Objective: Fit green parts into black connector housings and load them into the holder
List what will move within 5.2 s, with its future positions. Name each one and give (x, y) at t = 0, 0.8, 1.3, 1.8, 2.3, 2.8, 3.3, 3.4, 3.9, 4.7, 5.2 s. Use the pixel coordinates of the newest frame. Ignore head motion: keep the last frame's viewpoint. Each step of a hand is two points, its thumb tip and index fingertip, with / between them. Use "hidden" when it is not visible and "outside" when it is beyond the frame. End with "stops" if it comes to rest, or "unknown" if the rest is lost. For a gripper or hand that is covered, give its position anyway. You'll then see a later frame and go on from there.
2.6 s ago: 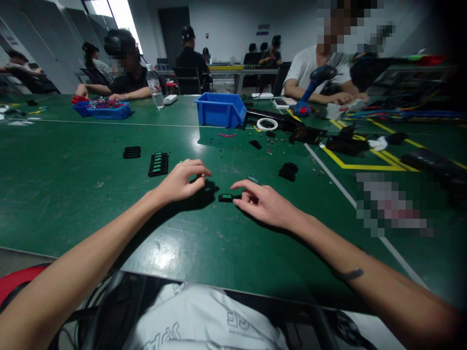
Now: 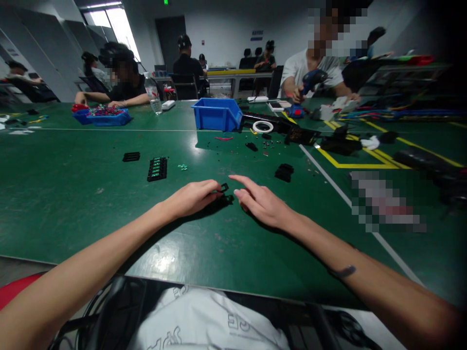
black slotted housing cover: (221, 189) (225, 192) (224, 195) (224, 197) (224, 198) (224, 198) (224, 198) (225, 199) hidden hidden hidden
left hand: (219, 197)/(220, 195) (220, 197)/(222, 190) (219, 202)/(218, 198) (218, 203)/(217, 199) (218, 205)/(217, 200) (217, 206)/(218, 200) (218, 207)/(218, 200) (217, 204)/(217, 199) (209, 198)/(215, 203) (209, 200)/(217, 205) (209, 201)/(217, 206)
right hand: (235, 193)/(228, 179) (233, 199)/(229, 193) (233, 200)/(229, 195) (233, 203)/(229, 197) (233, 203)/(229, 199) (233, 203)/(229, 199) (234, 204)/(229, 199) (234, 203)/(229, 198) (240, 201)/(234, 202) stops

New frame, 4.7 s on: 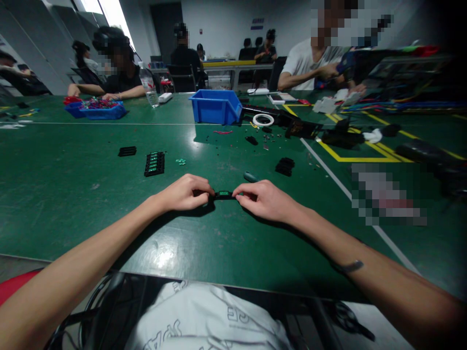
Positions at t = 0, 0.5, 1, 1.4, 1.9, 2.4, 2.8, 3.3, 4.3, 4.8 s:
black connector housing with green insert: (224, 195) (223, 195) (222, 195) (224, 195) (209, 193) (148, 180) (150, 176) stops
left hand: (209, 194)/(217, 199) (208, 196)/(217, 201) (208, 195)/(215, 201) (221, 196)/(222, 187) (208, 194)/(212, 192) (148, 184)/(148, 180) (152, 180)/(153, 175) (153, 178)/(153, 171) stops

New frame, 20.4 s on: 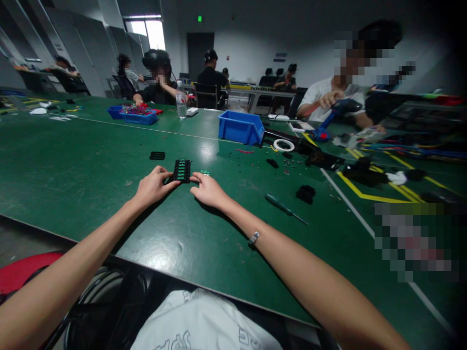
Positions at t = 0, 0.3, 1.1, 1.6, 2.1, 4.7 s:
left hand: (179, 183)/(175, 176) (179, 183)/(174, 176) (179, 183)/(174, 176) (178, 179)/(173, 174) (157, 161)/(158, 156) (150, 151)/(148, 150)
right hand: (193, 188)/(188, 175) (193, 189)/(188, 175) (194, 188)/(189, 174) (195, 186)/(192, 171) (257, 205)/(248, 194) unknown

